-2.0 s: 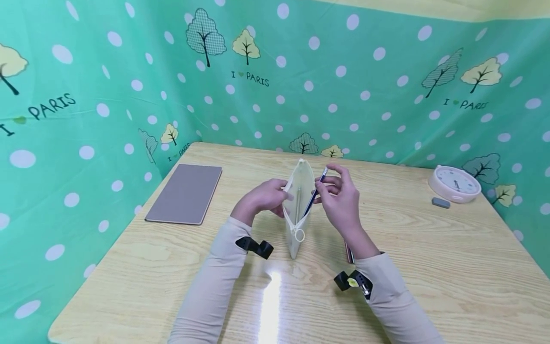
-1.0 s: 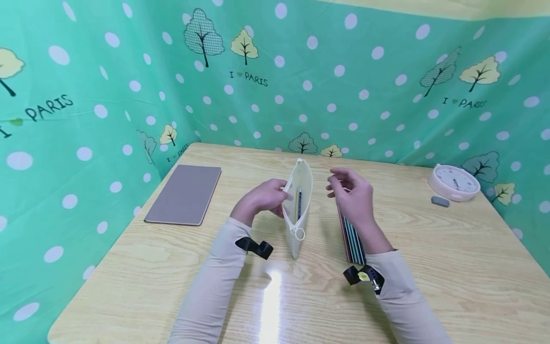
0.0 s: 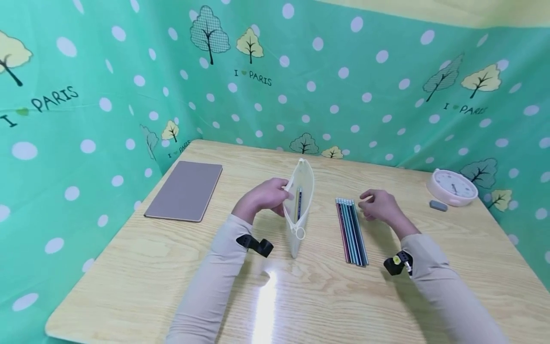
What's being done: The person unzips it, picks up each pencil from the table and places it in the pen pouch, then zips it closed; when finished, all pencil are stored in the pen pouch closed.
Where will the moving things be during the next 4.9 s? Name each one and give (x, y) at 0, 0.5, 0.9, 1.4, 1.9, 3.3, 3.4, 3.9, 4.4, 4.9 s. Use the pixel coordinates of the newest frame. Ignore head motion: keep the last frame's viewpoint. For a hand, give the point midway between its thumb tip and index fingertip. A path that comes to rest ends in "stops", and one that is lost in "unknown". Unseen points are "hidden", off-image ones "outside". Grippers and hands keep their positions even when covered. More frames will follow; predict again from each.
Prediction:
light blue striped pencil: (360, 232) (360, 232) (362, 232) (365, 226) (372, 207) (367, 197) (367, 198) (357, 198) (353, 193) (355, 188)
right hand: (359, 202) (357, 208) (358, 204) (367, 196) (388, 180) (385, 165) (382, 165) (372, 163) (375, 163) (380, 161)

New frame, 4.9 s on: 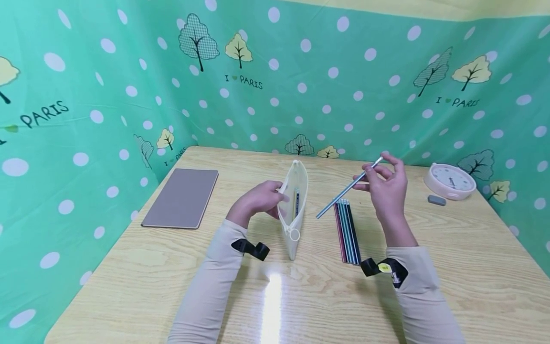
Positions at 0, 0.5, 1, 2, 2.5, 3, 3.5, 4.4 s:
light blue striped pencil: (349, 187) (335, 183) (317, 192) (311, 196) (307, 197) (305, 198) (305, 197) (299, 205)
right hand: (373, 159) (363, 156) (335, 166) (314, 178) (306, 184) (307, 186) (308, 186) (342, 178)

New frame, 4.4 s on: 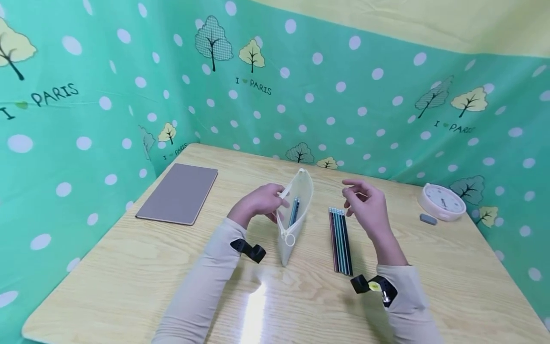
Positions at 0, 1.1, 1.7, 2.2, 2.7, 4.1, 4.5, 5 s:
black pencil: (348, 244) (349, 245) (351, 244) (353, 222) (356, 218) (347, 196) (337, 196) (329, 197)
right hand: (341, 187) (344, 222) (346, 219) (361, 194) (367, 185) (373, 174) (365, 175) (356, 177)

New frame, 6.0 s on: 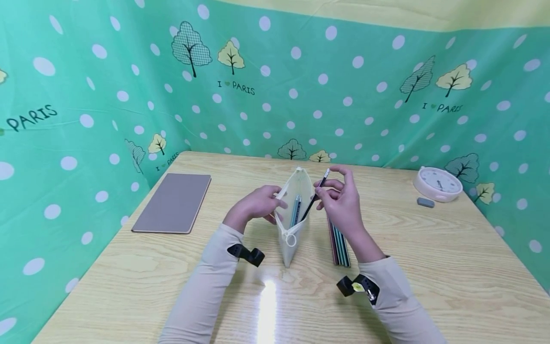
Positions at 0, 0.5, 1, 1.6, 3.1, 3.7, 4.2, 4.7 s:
black pencil: (314, 198) (310, 199) (308, 200) (306, 199) (297, 209) stops
navy and silver striped pencil: (345, 248) (345, 248) (345, 248) (345, 248) (345, 248) (345, 248) (337, 235) (340, 231)
right hand: (322, 179) (311, 186) (308, 188) (306, 191) (333, 187) (333, 203) (336, 212) (339, 201)

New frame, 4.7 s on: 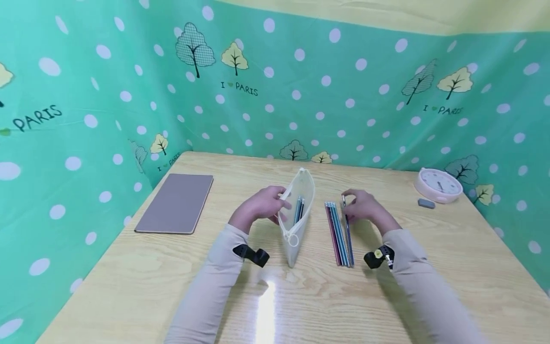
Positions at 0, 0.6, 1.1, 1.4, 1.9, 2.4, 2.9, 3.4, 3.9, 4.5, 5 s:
navy and silver striped pencil: (348, 232) (347, 208) (351, 189) (355, 185) (353, 183) (341, 183) (327, 193) (322, 194) (319, 196) (316, 196) (313, 198)
right hand: (341, 202) (353, 172) (369, 159) (378, 156) (379, 156) (370, 160) (342, 168) (328, 174) (322, 179) (316, 183) (314, 185)

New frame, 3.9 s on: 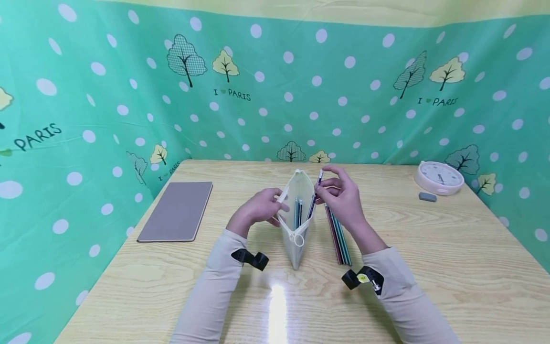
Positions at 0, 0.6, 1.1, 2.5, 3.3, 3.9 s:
navy and silver striped pencil: (315, 196) (311, 196) (309, 199) (309, 199) (302, 208) (302, 208)
right hand: (317, 179) (312, 183) (310, 185) (309, 187) (314, 185) (332, 189)

